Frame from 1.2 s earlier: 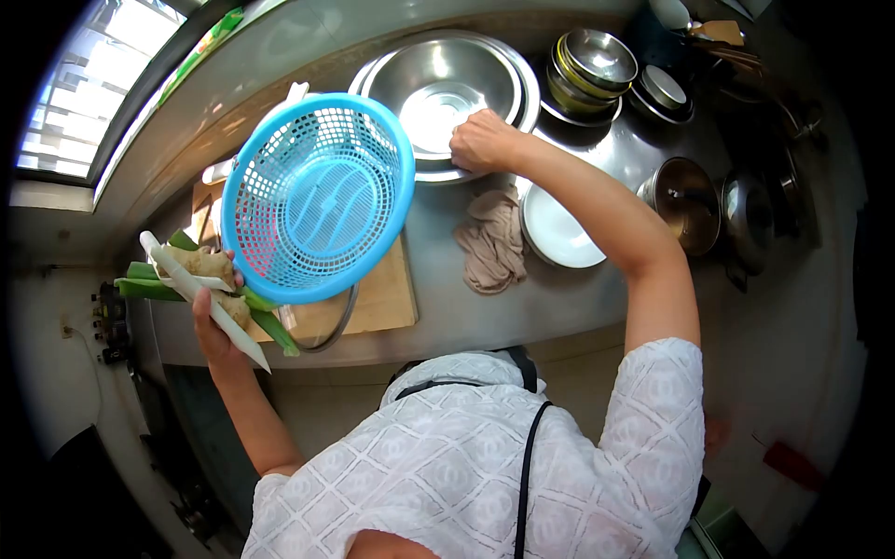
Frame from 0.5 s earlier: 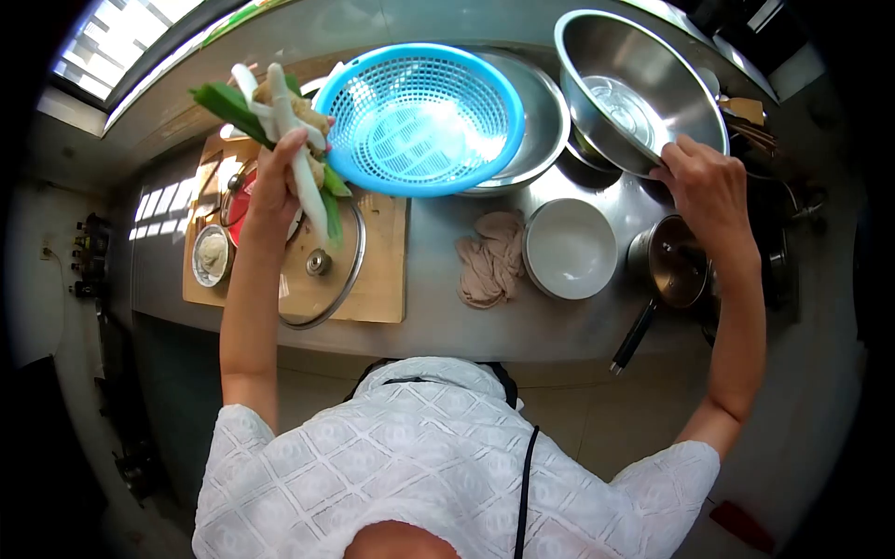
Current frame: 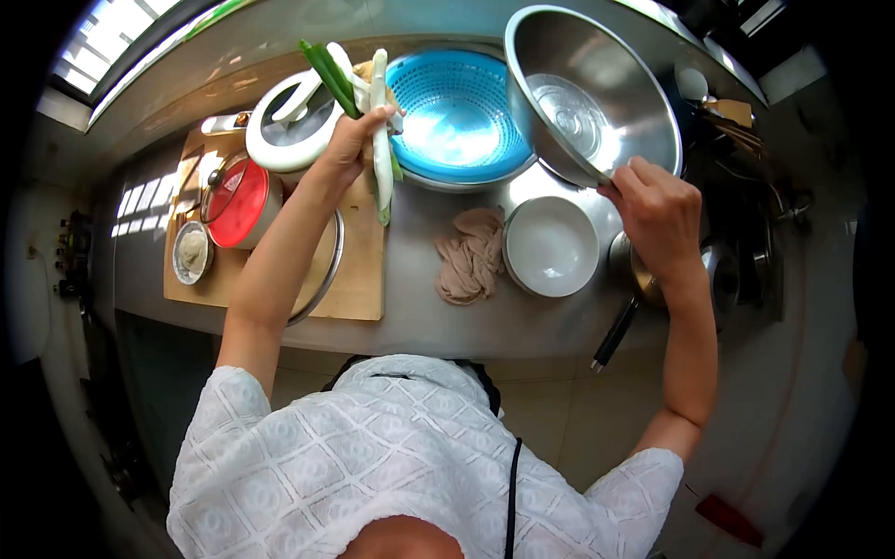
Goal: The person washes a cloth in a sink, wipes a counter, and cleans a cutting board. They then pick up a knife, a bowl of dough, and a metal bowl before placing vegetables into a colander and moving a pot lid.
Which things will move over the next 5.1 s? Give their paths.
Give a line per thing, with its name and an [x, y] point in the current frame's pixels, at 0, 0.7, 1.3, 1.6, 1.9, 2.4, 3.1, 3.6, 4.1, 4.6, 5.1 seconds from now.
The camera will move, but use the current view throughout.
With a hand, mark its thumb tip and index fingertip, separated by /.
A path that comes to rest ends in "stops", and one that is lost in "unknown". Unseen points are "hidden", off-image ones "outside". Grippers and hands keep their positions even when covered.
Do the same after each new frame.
stainless steel mixing bowl: [590, 98] [457, 111] [467, 109] stops
bunch of green onions and ginger: [364, 115] [233, 268] [330, 203] [220, 267] [209, 253] [238, 207] [235, 202] [235, 202] [223, 222] [272, 239] [456, 107]
red colander with white outer bowl: [243, 203] [243, 203] [243, 203] [243, 203] [243, 203] [243, 203] [243, 203] [243, 196] [226, 216] [268, 232] [460, 100]
white strip of onion peel: hidden hidden hidden hidden hidden hidden [230, 163] [230, 163] [206, 173] [263, 170] [177, 103]
left hand: [393, 104]/[394, 94] [243, 268]/[254, 240] [312, 205]/[337, 188] [204, 263]/[226, 247] [208, 262]/[218, 239] [232, 228]/[226, 186] [206, 192]/[212, 188] [222, 192]/[221, 189] [197, 201]/[198, 185] [238, 151]/[236, 148] [179, 124]/[185, 118]
right hand: [603, 180]/[621, 185] [462, 125]/[475, 116] [424, 192]/[417, 203] [298, 212]/[299, 212] [261, 201]/[269, 197] [266, 210]/[268, 202] [263, 193]/[279, 207] [267, 198]/[272, 207] [259, 224]/[261, 230] [316, 240]/[319, 249] [506, 127]/[504, 140]

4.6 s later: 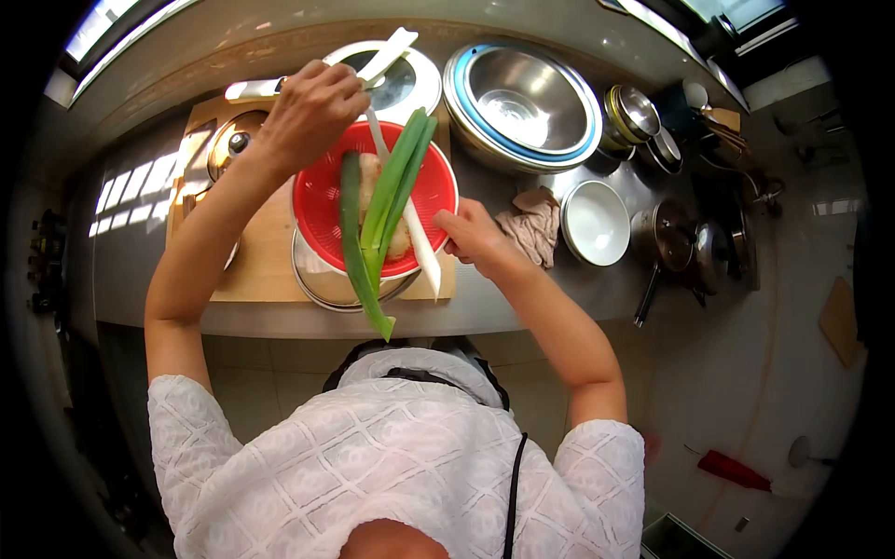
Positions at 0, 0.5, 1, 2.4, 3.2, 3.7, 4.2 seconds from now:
bunch of green onions and ginger: [386, 207] [554, 97] [520, 104] [536, 104] [536, 104] hidden hidden
red colander with white outer bowl: [375, 200] [549, 92] [528, 101] [543, 111] [543, 111] [543, 111] hidden
small glass pot lid: [242, 147] [242, 147] [242, 147] [534, 91] [555, 106] [555, 106] hidden
white strip of onion peel: [375, 129] [235, 46] [206, 108] [524, 58] [664, 332] [678, 435] [675, 476]
left hand: [353, 100]/[351, 97] [237, 71]/[243, 65] [212, 128]/[208, 140] [536, 67]/[523, 46] [634, 165]/[623, 150] [679, 434]/[684, 427] [674, 475]/[682, 476]
right hand: [435, 209]/[433, 219] [582, 119]/[580, 130] [556, 109]/[564, 117] [593, 297]/[579, 293] [617, 394]/[604, 385] [666, 456]/[667, 440] [674, 471]/[676, 463]

